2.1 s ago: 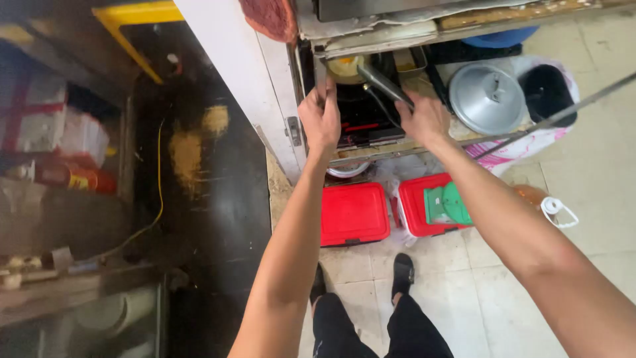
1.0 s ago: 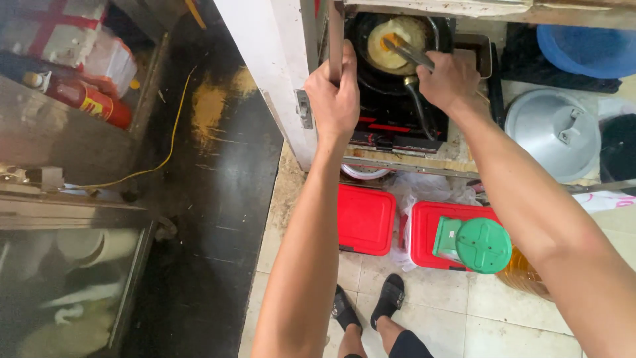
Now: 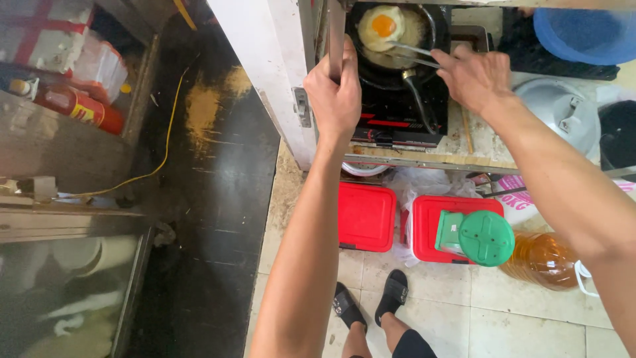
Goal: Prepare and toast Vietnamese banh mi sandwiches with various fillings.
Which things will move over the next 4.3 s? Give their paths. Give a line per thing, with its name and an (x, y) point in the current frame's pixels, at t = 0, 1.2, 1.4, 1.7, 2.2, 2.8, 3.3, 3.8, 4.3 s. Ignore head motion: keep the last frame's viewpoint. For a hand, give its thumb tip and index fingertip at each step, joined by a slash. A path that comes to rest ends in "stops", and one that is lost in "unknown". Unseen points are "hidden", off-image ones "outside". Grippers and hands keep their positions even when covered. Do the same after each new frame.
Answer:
metal tongs: (417, 55) (428, 31) (444, 36) (435, 39) (413, 55) (440, 81) (438, 65) (354, 184) (95, 160)
fried egg: (382, 28) (378, 28) (390, 38) (393, 37) (389, 35) (376, 37) stops
left hand: (347, 49)/(351, 50) (346, 57)/(351, 56) (342, 58)/(347, 57) (342, 59)/(346, 61) (345, 61)/(350, 67) (336, 53)/(331, 90) (328, 54)/(327, 87) (286, 166)/(251, 142) outside
right hand: (440, 74)/(434, 52) (443, 48)/(445, 32) (458, 48)/(462, 37) (451, 54)/(456, 39) (426, 68)/(431, 54) (450, 100)/(457, 88) (448, 96)/(457, 92) (380, 211)/(370, 216) (131, 179)/(130, 191)

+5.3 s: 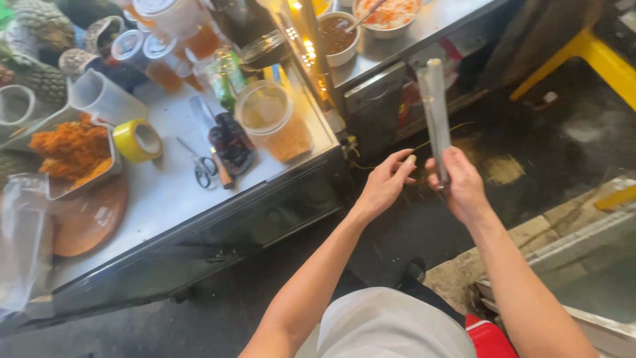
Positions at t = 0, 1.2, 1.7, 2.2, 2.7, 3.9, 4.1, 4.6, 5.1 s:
metal tongs: (436, 121) outside outside outside outside outside outside outside outside
right hand: (450, 151)/(438, 152) outside outside outside outside outside outside outside outside

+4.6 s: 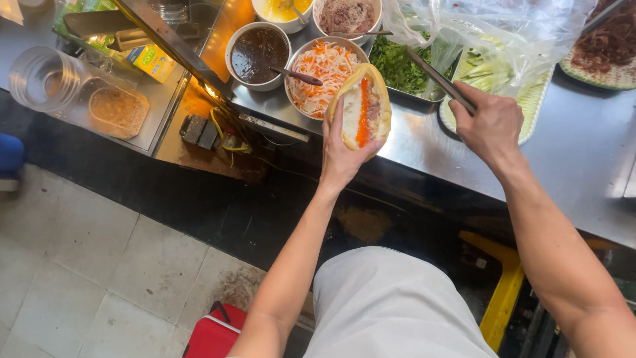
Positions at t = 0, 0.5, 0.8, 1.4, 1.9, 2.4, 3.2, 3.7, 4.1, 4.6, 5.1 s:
metal tongs: (439, 80) (427, 135) (431, 99) (453, 89) (480, 108) (520, 102) outside (621, 123) (464, 76) outside (623, 231)
smooth baguette sandwich: (360, 107) (365, 88) (356, 94) (369, 99) (394, 105) (411, 112) (559, 173) (587, 153) (587, 153) (587, 153) (611, 148)
left hand: (380, 144)/(339, 96) (395, 122)/(336, 80) (386, 128)/(327, 86) (395, 139)/(344, 89) (417, 151)/(364, 95) (428, 157)/(387, 97) (542, 222)/(537, 149) (530, 185)/(536, 128) (391, 175)/(369, 143) (489, 199)/(492, 179) (574, 200)/(608, 162)
right hand: (452, 104)/(456, 83) (448, 160)/(451, 133) (444, 122)/(452, 101) (468, 116)/(472, 94) (485, 139)/(501, 113) (529, 129)/(538, 110) outside (610, 163)/(617, 147) (482, 114)/(482, 95) (628, 210)/(630, 200) (619, 260)/(614, 249)

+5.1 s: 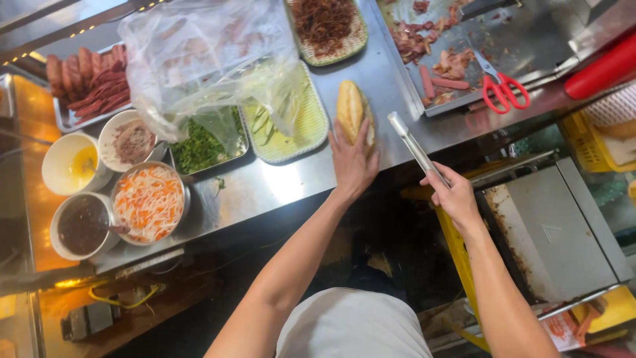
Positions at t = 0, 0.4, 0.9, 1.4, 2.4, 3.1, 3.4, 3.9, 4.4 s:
metal tongs: (417, 150) (421, 165) (432, 219) (486, 310) (517, 276) (532, 259) (497, 324) outside (482, 198)
smooth baguette sandwich: (353, 114) (346, 108) (377, 120) (371, 119) stops
ridged toasted baguette sandwich: hidden hidden hidden hidden (577, 242) (565, 236) (544, 291) (539, 338) (457, 146)
sandwich press lid: (552, 234) (552, 234) (552, 234) (552, 234) outside outside (603, 261) (541, 253) (544, 250)
left hand: (377, 154)/(365, 119) (364, 144)/(337, 107) (370, 161)/(368, 117) (452, 251)/(481, 223) (606, 225)/(613, 217) (611, 225)/(617, 215) (533, 241)/(545, 237) (454, 249)/(463, 243) (430, 267)/(452, 253)
right hand: (428, 173)/(426, 164) (431, 187)/(431, 176) (430, 247)/(437, 236) (475, 337)/(471, 324) (507, 293)/(500, 290) (521, 267)/(526, 272) (488, 338)/(492, 337) outside (495, 225)/(497, 212)

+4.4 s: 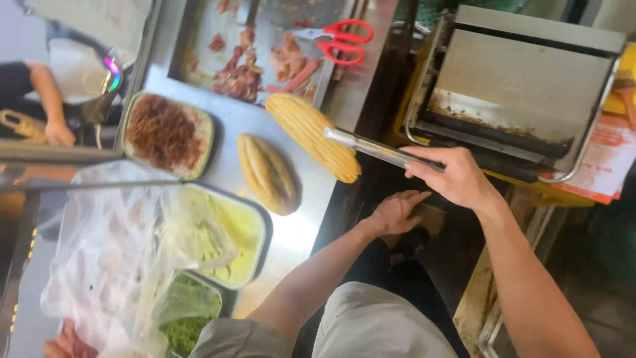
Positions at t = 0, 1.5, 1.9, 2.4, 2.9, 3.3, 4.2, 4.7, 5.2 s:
metal tongs: (382, 150) (453, 111) (395, 106) (311, 155) (358, 201) (514, 346) outside outside outside
ridged toasted baguette sandwich: (312, 137) (285, 137) (285, 137) (254, 136) (311, 128) (488, 224) outside outside outside
left hand: (418, 219)/(425, 188) (446, 135)/(436, 141) (403, 137)/(395, 127) (276, 151)/(254, 149) (293, 138)/(310, 130) (477, 255)/(481, 219) outside outside outside
right hand: (414, 165)/(406, 148) (429, 166)/(424, 164) (406, 160)/(396, 149) (331, 166)/(335, 154) (379, 239)/(388, 216) outside outside outside outside

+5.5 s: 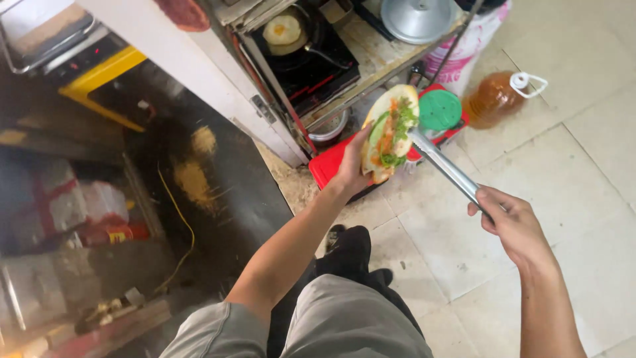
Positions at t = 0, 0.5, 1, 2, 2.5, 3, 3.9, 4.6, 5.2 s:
metal tongs: (449, 171) (385, 85) (348, 90) (308, 56) (279, 44) (287, 19) (335, 53) (212, 238) (15, 214)
fried egg: (282, 30) (282, 30) (282, 30) (282, 30) (261, 43) (264, 28) (303, 71) (125, 310) outside
ridged toasted baguette sandwich: (391, 132) (331, 118) (318, 127) (309, 124) (310, 111) (293, 95) (309, 92) (189, 243) (64, 222)
left hand: (368, 127)/(389, 128) (314, 122)/(325, 114) (307, 133)/(314, 124) (299, 130)/(303, 120) (298, 119)/(305, 107) (282, 101)/(286, 89) (299, 106)/(300, 90) (189, 273)/(177, 252) (58, 254)/(51, 233)
right hand: (481, 194)/(468, 200) (401, 95)/(402, 85) (366, 98)/(356, 86) (325, 62)/(321, 48) (295, 47)/(288, 37) (301, 21)/(294, 17) (357, 49)/(345, 46) (238, 224)/(216, 221) (44, 204)/(19, 199)

